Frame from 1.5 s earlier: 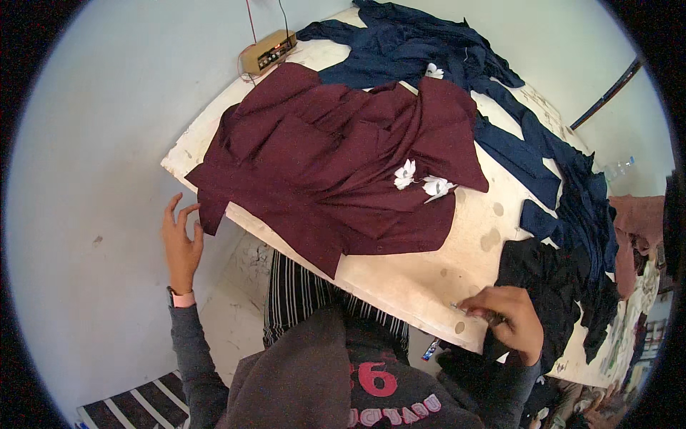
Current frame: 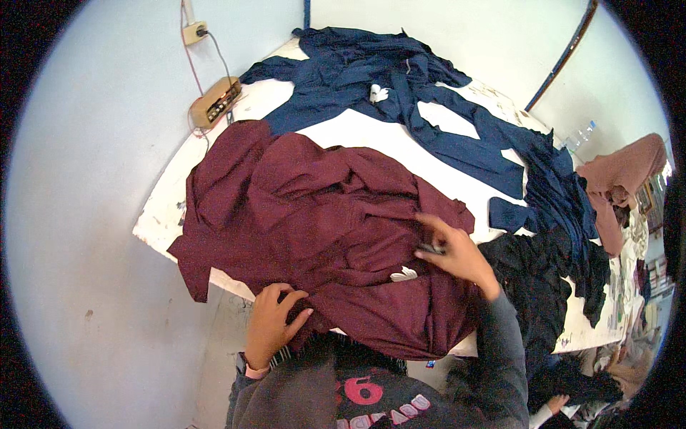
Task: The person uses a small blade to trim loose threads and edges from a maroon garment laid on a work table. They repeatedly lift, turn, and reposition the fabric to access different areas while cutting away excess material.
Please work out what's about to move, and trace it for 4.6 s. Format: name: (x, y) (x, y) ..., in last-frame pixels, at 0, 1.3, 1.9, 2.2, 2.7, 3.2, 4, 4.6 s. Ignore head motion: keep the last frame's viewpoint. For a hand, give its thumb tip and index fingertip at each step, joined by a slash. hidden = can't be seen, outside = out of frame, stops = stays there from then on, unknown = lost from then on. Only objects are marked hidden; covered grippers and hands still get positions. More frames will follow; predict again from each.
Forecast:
maroon garment: (327, 236) (367, 206) (381, 214) (382, 218) (377, 226) stops
small black thread snips: (431, 249) (371, 267) (453, 252) (466, 268) (369, 318) (358, 316) (350, 314) (400, 303)
left hand: (308, 312)/(304, 292) (182, 289)/(194, 270) (254, 245)/(239, 243) (235, 256)/(228, 264) (286, 302)/(256, 266) (299, 310)/(264, 266) (317, 319)/(278, 272) (314, 316)/(270, 275)
right hand: (425, 254)/(419, 234) (371, 274)/(347, 246) (444, 257)/(442, 233) (457, 276)/(465, 249) (345, 319)/(349, 302) (338, 316)/(344, 302) (339, 318)/(349, 307) (366, 303)/(370, 293)

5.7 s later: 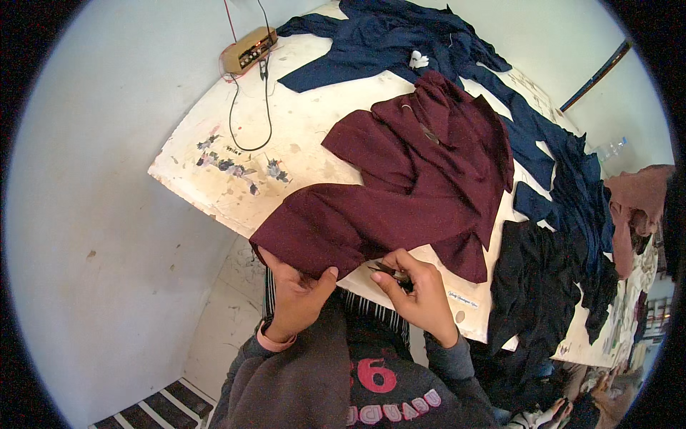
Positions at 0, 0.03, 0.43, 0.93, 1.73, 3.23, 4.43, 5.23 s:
maroon garment: (413, 177) (414, 177) (415, 174) (422, 175) (430, 177) (425, 172) stops
small black thread snips: (392, 273) (391, 274) (389, 270) (401, 257) (403, 238) (353, 242) (360, 243) (366, 255)
left hand: (332, 270)/(275, 221) (333, 270)/(273, 222) (335, 268)/(276, 221) (314, 263)/(308, 216) (320, 236)/(339, 228) (337, 253)/(338, 243) (332, 250)/(332, 238) (325, 255)/(318, 245)
right hand: (375, 273)/(386, 267) (373, 273)/(384, 268) (373, 269)/(382, 266) (375, 264)/(373, 242) (371, 236)/(382, 217) (346, 251)/(352, 235) (352, 249)/(360, 238) (354, 258)/(357, 245)

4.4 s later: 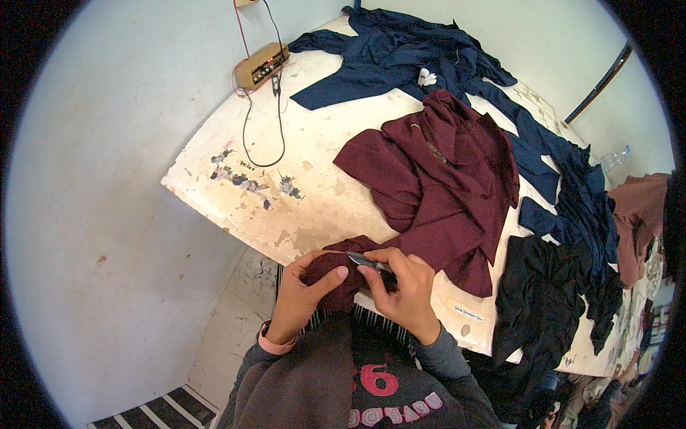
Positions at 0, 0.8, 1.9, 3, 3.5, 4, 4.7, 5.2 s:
small black thread snips: (369, 263) (374, 274) (383, 279) (410, 269) (423, 296) (397, 270) (404, 273) (386, 295)
left hand: (342, 269)/(343, 257) (335, 273)/(329, 264) (364, 317)/(365, 305) (355, 303)/(381, 268) (352, 296)/(370, 260) (353, 303)/(374, 257) (362, 309)/(378, 261) (357, 302)/(371, 255)
right hand: (361, 268)/(369, 258) (363, 277)/(366, 265) (363, 285)/(370, 272) (387, 267)/(400, 251) (391, 294)/(396, 278) (386, 274)/(395, 261) (382, 271)/(394, 255) (372, 304)/(382, 277)

